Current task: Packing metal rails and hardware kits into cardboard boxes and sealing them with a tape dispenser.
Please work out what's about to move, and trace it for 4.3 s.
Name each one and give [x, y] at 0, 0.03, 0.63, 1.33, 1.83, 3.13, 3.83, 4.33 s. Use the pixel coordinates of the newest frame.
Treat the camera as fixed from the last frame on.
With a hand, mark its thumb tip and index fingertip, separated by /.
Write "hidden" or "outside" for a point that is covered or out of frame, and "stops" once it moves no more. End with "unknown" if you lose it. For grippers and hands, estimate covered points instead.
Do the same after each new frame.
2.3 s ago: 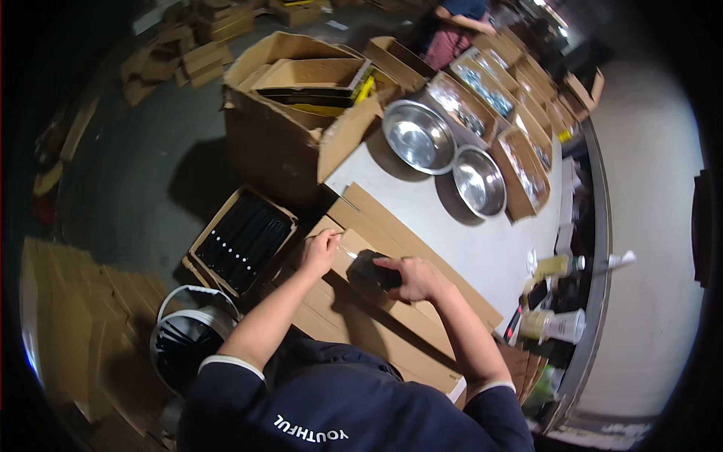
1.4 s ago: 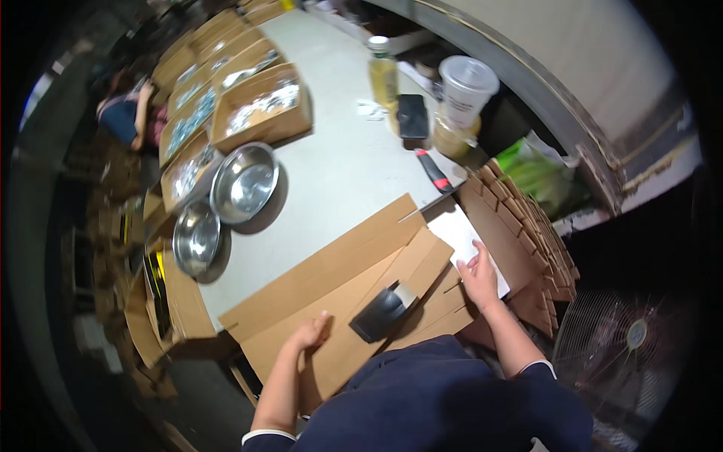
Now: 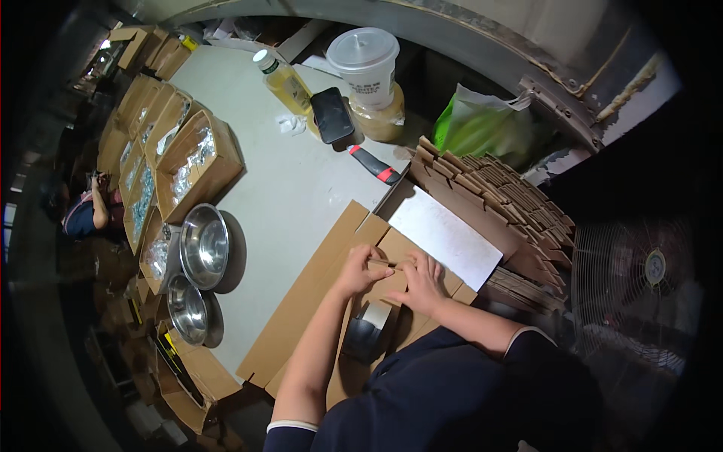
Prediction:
black tape dispenser: [366, 331] [366, 331] [392, 271] [381, 254] [328, 180] stops
long cardboard box: [371, 307] [371, 303] [374, 331] [368, 343] [368, 344] outside outside outside
left hand: [391, 273]/[379, 256] [391, 273]/[379, 260] [373, 291]/[381, 297] [415, 321]/[395, 302] [360, 382]/[334, 370] outside outside [371, 447]/[381, 451]
right hand: [389, 294]/[404, 275] [388, 296]/[402, 277] [397, 266]/[396, 246] [374, 260]/[384, 233] [360, 231]/[353, 216] outside [352, 423]/[346, 420] [363, 431]/[357, 427]

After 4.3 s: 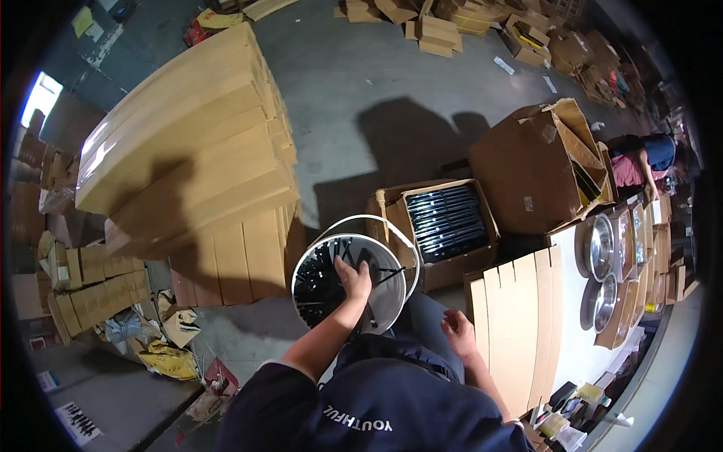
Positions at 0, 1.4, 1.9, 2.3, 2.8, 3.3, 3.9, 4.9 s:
bunch of thin black rods: hidden [495, 338] [525, 339] [512, 332] [513, 332] [507, 327] [520, 328] [533, 329]
black metal slide rails: hidden hidden hidden hidden hidden [437, 214] [530, 310] [530, 310]
left hand: [366, 262]/[341, 257] [559, 361]/[534, 364] [484, 278]/[476, 262] [421, 233]/[416, 218] [418, 223]/[417, 208] [430, 222]/[432, 210] [524, 303]/[536, 302] [570, 290]/[573, 283]
right hand: [444, 323]/[447, 315] [494, 377]/[514, 360] [520, 356]/[528, 346] [501, 351]/[516, 345] [512, 351]/[531, 354] [513, 365]/[525, 375] [516, 361]/[528, 368] [594, 266]/[596, 263]

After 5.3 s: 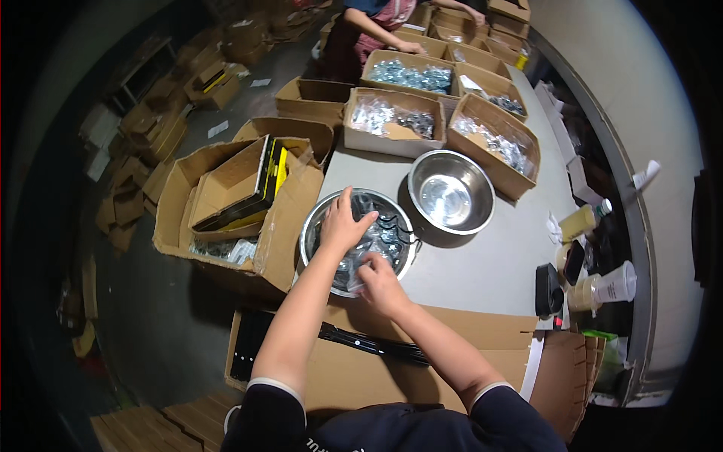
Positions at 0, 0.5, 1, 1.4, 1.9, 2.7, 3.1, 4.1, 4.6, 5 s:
black metal slide rails: [359, 342] [359, 342] [359, 342] [359, 342] [359, 342] [373, 335] [382, 337] [375, 343] stops
clear bag of caster wheels: [361, 209] [294, 218] [394, 391] [467, 368] [453, 357] [454, 363] [444, 366] [451, 363] stops
pair of clear bags of caster wheels: [361, 266] [350, 264] [452, 333] [488, 374] [465, 368] [495, 364] stops
black wire hook: hidden hidden hidden hidden hidden hidden hidden [358, 238] [376, 257] [352, 223]
black wire hook: [398, 232] [398, 232] [398, 232] [398, 232] [398, 232] [398, 232] [398, 232] [398, 232] [400, 225] [416, 233]
left hand: [365, 217]/[348, 193] [295, 223]/[271, 209] [397, 385]/[391, 366] [458, 362]/[462, 343] [451, 382]/[455, 352] [334, 334]/[315, 309] [349, 338]/[328, 315] [359, 298]/[356, 269] [365, 256]/[369, 250] [354, 235]/[358, 236]
right hand: [360, 288]/[361, 276] [360, 255]/[366, 257] [474, 322]/[472, 321] [503, 369]/[501, 366] [474, 351]/[474, 350] [438, 387]/[443, 354] [439, 363]/[452, 341] [435, 300]/[446, 274] [417, 244]/[422, 239] [420, 261]/[422, 249]

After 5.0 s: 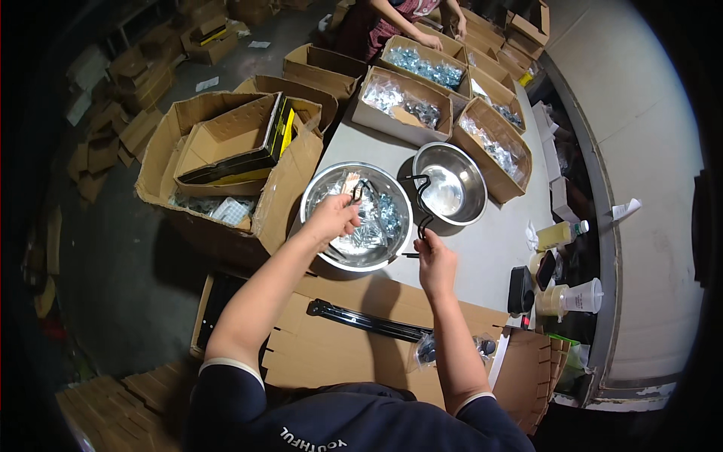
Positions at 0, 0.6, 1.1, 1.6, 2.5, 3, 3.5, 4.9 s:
black metal slide rails: [361, 322] [361, 322] [361, 322] [361, 322] [364, 321] [380, 333] [362, 329] [362, 329]
pair of clear bags of caster wheels: [480, 350] [480, 350] [480, 350] [450, 347] [452, 347] [455, 346] [468, 341] [468, 341]
black wire hook: [359, 194] [391, 306] [427, 359] [422, 341] [437, 334] [437, 334] hidden hidden
black wire hook: [421, 215] [402, 324] [424, 389] [415, 375] [479, 344] [481, 342] stops
stainless steel bowl: [356, 216] [356, 216] [356, 216] [356, 216] [356, 216] [356, 216] [354, 216] [393, 299]
pile of small clear hardware bags: [361, 219] [361, 219] [361, 219] [361, 219] [361, 219] [361, 219] [354, 220] [386, 314]
left hand: [359, 207]/[361, 208] [400, 300]/[402, 299] [433, 354]/[436, 356] [427, 336]/[424, 342] [311, 293]/[295, 282] [328, 304]/[303, 290] [349, 388]/[372, 363] [384, 349]/[377, 342]
right hand: [420, 243]/[423, 231] [402, 335]/[412, 316] [458, 359]/[465, 351] [463, 346]/[478, 333] [448, 353]/[454, 343] [446, 355]/[454, 343] [386, 250]/[380, 249] [435, 321]/[443, 293]

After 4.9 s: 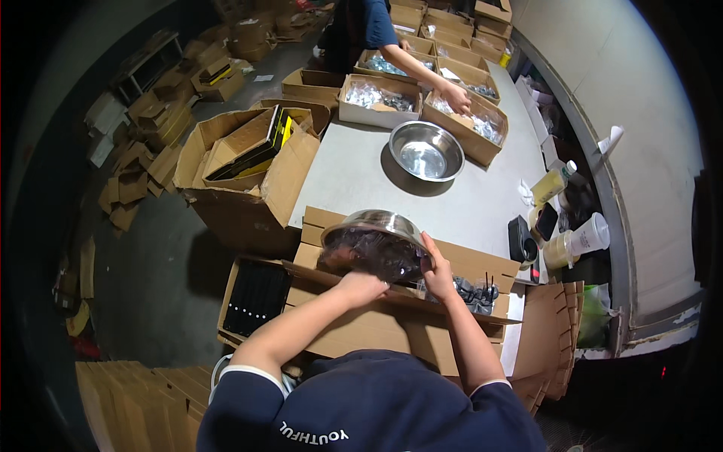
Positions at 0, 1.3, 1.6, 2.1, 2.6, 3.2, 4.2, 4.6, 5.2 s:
long cardboard box: [395, 294] [389, 286] [399, 288] [401, 277] [404, 286] [401, 283] [408, 283] [407, 282] [402, 286]
stainless steel bowl: [376, 240] [364, 180] stops
pile of small clear hardware bags: [373, 254] [375, 280] [376, 282] [388, 281] [402, 285] [402, 285] [402, 285] hidden hidden
left hand: [382, 297]/[376, 293] [377, 317]/[381, 301] [360, 319]/[357, 296] [369, 288]/[382, 259] [394, 288]/[403, 258] [388, 284]/[393, 266] [383, 307]/[408, 264] [388, 304]/[406, 272] [427, 312]/[439, 290]
right hand: [426, 264]/[425, 233] [412, 234]/[412, 220] [431, 282]/[423, 257] [411, 294]/[408, 276] [434, 311]/[453, 266] [430, 296]/[440, 273] [462, 327]/[480, 304] [464, 321]/[485, 293] [453, 316]/[461, 273]

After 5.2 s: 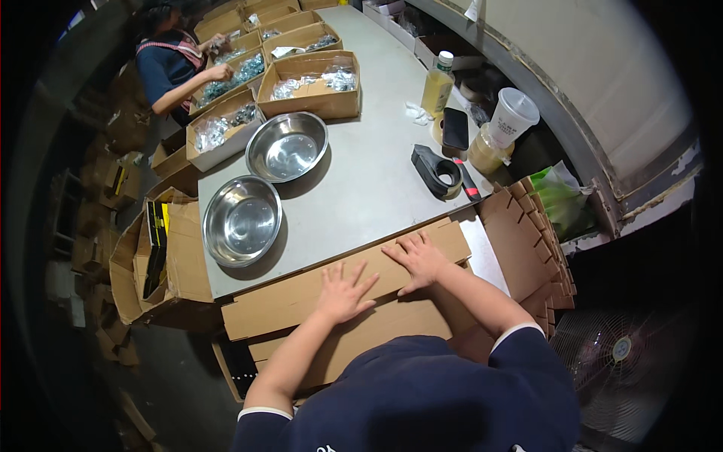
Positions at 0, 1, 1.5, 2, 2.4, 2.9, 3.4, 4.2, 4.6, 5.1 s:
black tape dispenser: [436, 172] [414, 265] [438, 318] [426, 348] [282, 311] [288, 370] [315, 284] stops
long cardboard box: [348, 282] [344, 289] [353, 280] [337, 282] [320, 296] [312, 298] [318, 290] [289, 306] [298, 310] [291, 313]
left hand: [373, 304]/[374, 275] [389, 299]/[392, 273] [405, 285]/[396, 260] [389, 291]/[401, 256] [294, 324]/[293, 302] [296, 324]/[293, 301] [323, 315]/[320, 275] [264, 307]/[244, 318] [266, 311]/[266, 318] [264, 309]/[263, 317]
right hand: [404, 291]/[385, 246] [420, 261]/[422, 246] [438, 303]/[435, 298] [437, 337]/[440, 319] [298, 295]/[301, 274] [303, 352]/[313, 329] [355, 306]/[359, 283] [244, 308]/[243, 307] [243, 307]/[256, 300] [242, 304]/[248, 294]

